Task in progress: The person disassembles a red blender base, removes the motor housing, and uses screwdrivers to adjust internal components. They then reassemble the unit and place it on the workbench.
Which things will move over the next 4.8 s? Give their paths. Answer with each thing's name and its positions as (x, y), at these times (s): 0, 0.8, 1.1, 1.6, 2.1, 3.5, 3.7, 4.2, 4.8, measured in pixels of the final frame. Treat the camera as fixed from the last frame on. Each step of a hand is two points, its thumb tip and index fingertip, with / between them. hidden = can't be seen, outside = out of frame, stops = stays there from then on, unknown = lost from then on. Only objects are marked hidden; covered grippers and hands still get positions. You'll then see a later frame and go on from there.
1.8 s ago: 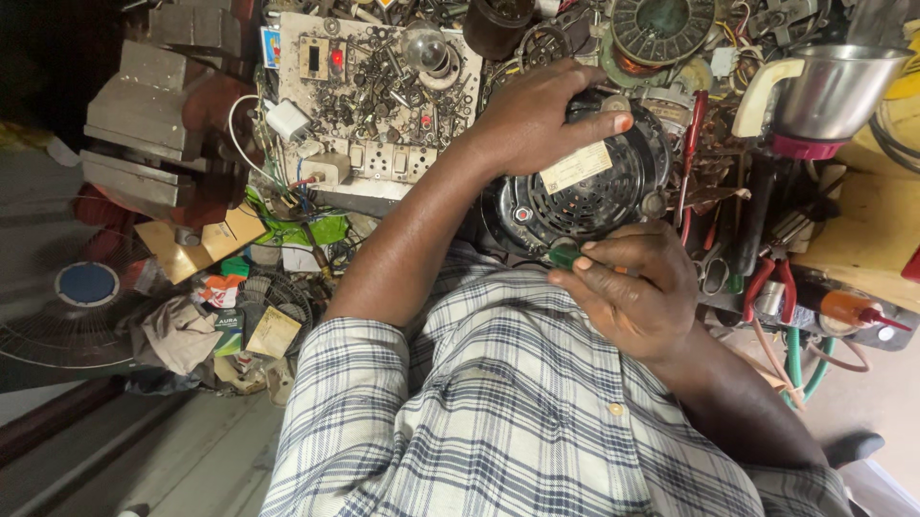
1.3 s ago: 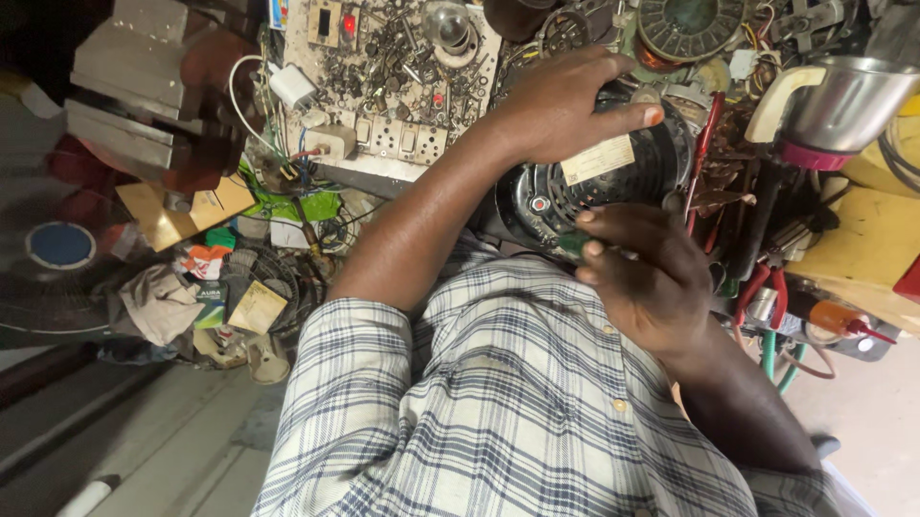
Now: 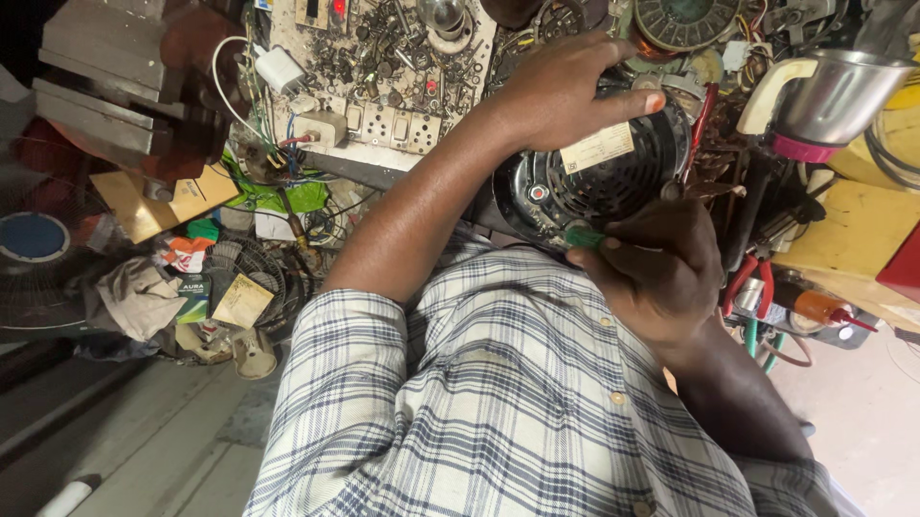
red blender base with black vented bottom: (594, 161) (594, 161) (594, 161) (592, 161) (594, 157) (590, 140) stops
green-handled screwdriver: (581, 237) (580, 233) (579, 235) (574, 240) (619, 241) (564, 166) (557, 160) stops
left hand: (654, 108)/(625, 44) (654, 107)/(626, 43) (652, 106)/(625, 46) (653, 106)/(627, 41) (533, 199)/(499, 113) (549, 220)/(505, 123) stops
right hand: (571, 248)/(603, 244) (570, 244)/(607, 243) (574, 251)/(606, 253) (577, 247)/(604, 256) (627, 246)/(645, 231) (569, 179)/(583, 178) (577, 167)/(579, 169) (566, 165)/(590, 156) (552, 182)/(589, 165)

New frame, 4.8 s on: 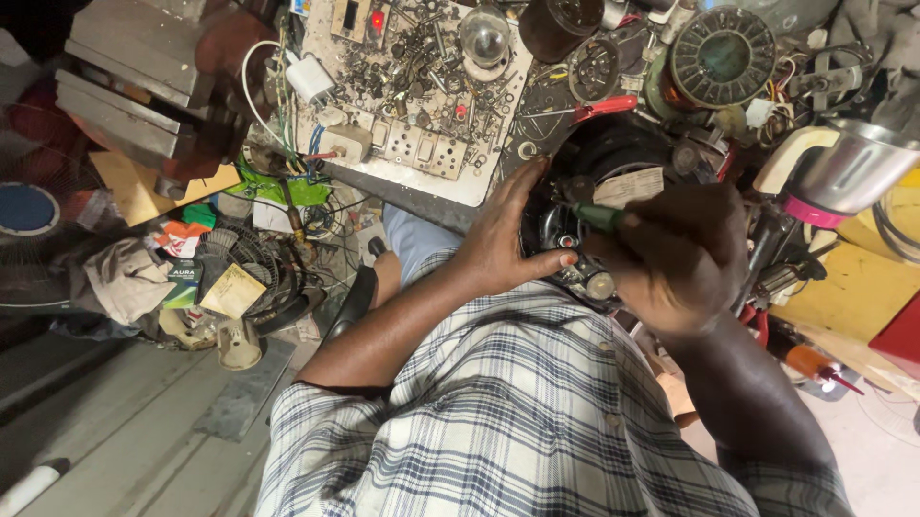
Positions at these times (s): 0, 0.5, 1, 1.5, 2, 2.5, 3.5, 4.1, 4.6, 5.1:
red blender base with black vented bottom: (615, 187) (613, 187) (622, 193) (606, 204) (611, 203) (607, 191) (593, 205) (594, 197) stops
green-handled screwdriver: (589, 214) (591, 209) (598, 210) (599, 198) (601, 193) (598, 207) (589, 196) stops
right hand: (586, 237)/(628, 230) (595, 228)/(638, 229) (606, 224)/(656, 225) (616, 211)/(658, 202) (629, 201)/(653, 206) (602, 209)/(645, 207) (605, 204)/(625, 201) (569, 203)/(609, 203) (573, 209)/(616, 206) (568, 210)/(609, 208)

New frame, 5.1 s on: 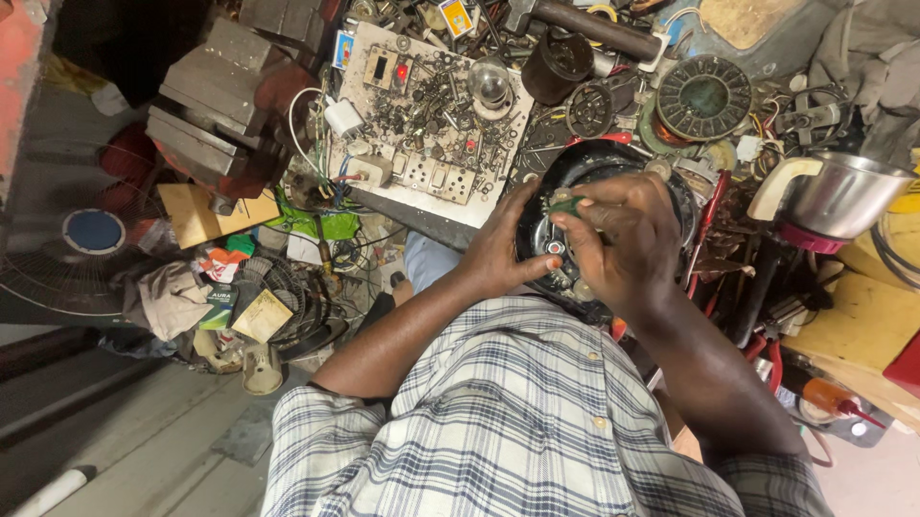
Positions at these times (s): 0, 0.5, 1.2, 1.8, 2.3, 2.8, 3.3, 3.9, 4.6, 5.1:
red blender base with black vented bottom: (586, 218) (586, 219) (600, 221) (615, 227) (605, 234) (605, 247) (600, 262) (593, 269) stops
green-handled screwdriver: (565, 207) (566, 201) (620, 219) (773, 246) (746, 227) (734, 231) (726, 289) (699, 316) (679, 304) (679, 293)
left hand: (557, 263)/(531, 179) (558, 263)/(530, 180) (559, 267)/(528, 181) (593, 239)/(570, 150) (571, 222)/(545, 156) (561, 254)/(543, 181) (556, 276)/(540, 202) (546, 275)/(531, 202) stops
right hand: (552, 216)/(583, 209) (560, 211)/(589, 203) (626, 222)/(645, 219) (795, 259)/(858, 249) (758, 244)/(828, 230) (739, 257)/(807, 238) (751, 323)/(793, 296) (681, 341)/(767, 340) (649, 323)/(729, 320) (643, 301)/(722, 298)

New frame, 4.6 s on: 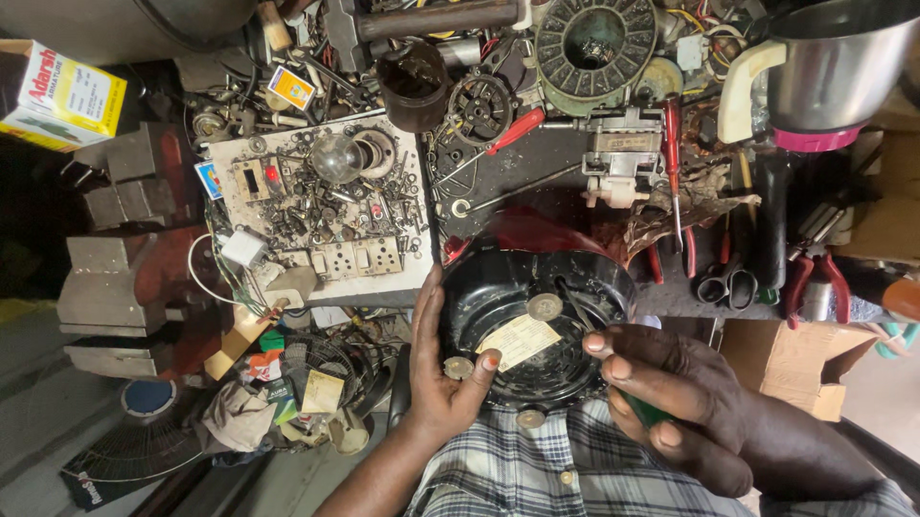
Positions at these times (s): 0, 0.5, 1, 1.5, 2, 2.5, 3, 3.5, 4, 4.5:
red blender base with black vented bottom: (536, 319) (535, 321) (531, 264) (530, 284) (522, 282) stops
green-handled screwdriver: (618, 376) (607, 373) (576, 216) (625, 258) (634, 287) (623, 276) (624, 283) (635, 277) (632, 285) (628, 272)
left hand: (491, 351)/(437, 284) (488, 348)/(435, 283) (487, 280)/(440, 211) (498, 277)/(493, 188) (500, 268)/(506, 176) (500, 260)/(502, 169) (500, 264)/(503, 172) stops
right hand: (606, 386)/(662, 422) (584, 372)/(641, 400) (592, 230)/(611, 203) (615, 281)/(663, 261) (628, 300)/(667, 300) (613, 293)/(654, 284) (629, 294)/(657, 297) (630, 279)/(676, 284) (618, 295)/(673, 291) (642, 282)/(682, 283)

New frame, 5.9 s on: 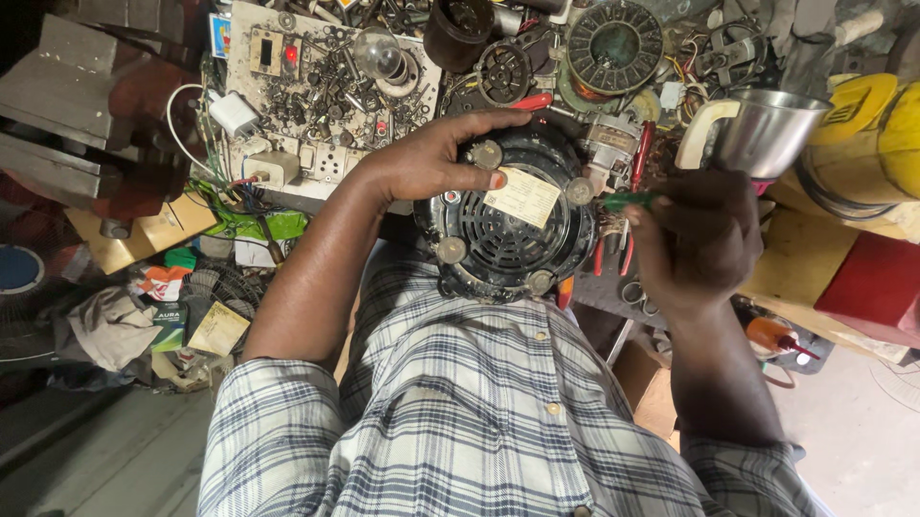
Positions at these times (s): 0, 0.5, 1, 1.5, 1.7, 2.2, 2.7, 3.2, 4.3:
right hand: (629, 199)/(664, 210) (610, 201)/(645, 213) (602, 207)/(640, 223) (617, 207)/(657, 217) (626, 204)/(653, 208) (617, 210)/(634, 217) (622, 209)/(655, 211) (639, 202)/(663, 209) (661, 222)/(649, 212)

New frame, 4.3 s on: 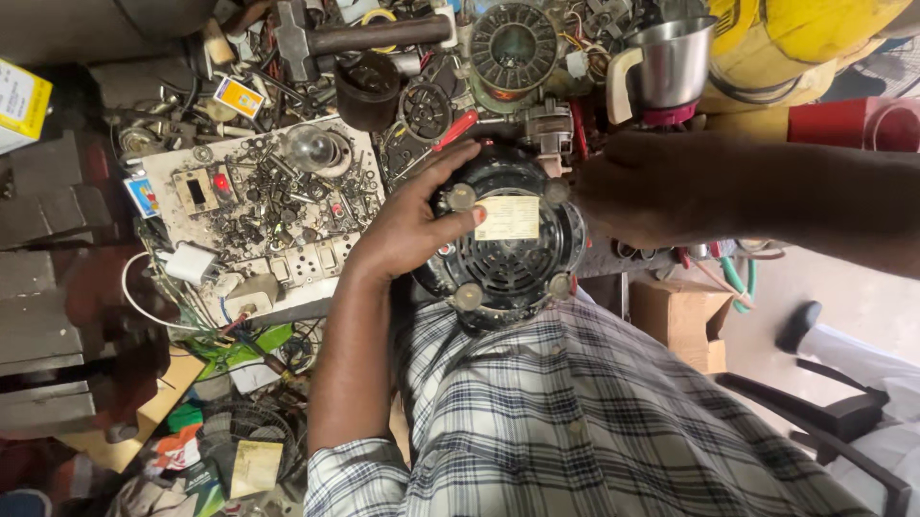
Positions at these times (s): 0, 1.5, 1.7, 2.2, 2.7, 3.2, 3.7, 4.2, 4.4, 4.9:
red blender base with black vented bottom: (503, 234) (506, 235) (505, 236) (503, 234) (506, 235) (507, 235) (503, 232) (500, 240) (494, 236) (497, 293)
green-handled screwdriver: hidden hidden hidden hidden hidden hidden (669, 182) (610, 139) (598, 162) (598, 162)
left hand: (484, 218)/(476, 146) (486, 217)/(475, 145) (486, 218)/(475, 144) (485, 218)/(476, 146) (486, 219)/(476, 145) (488, 221)/(477, 146) (479, 226)/(473, 153) (463, 223)/(466, 156) (456, 209)/(460, 150) (467, 287)/(465, 212)
right hand: (638, 184)/(625, 181) (632, 188)/(609, 189) (650, 187)/(628, 188) (611, 209)/(576, 183) (627, 202)/(602, 198) (607, 197)/(628, 200) (692, 198)/(695, 200) (629, 178)/(647, 154) (585, 251)/(598, 217) (538, 362)/(547, 296)

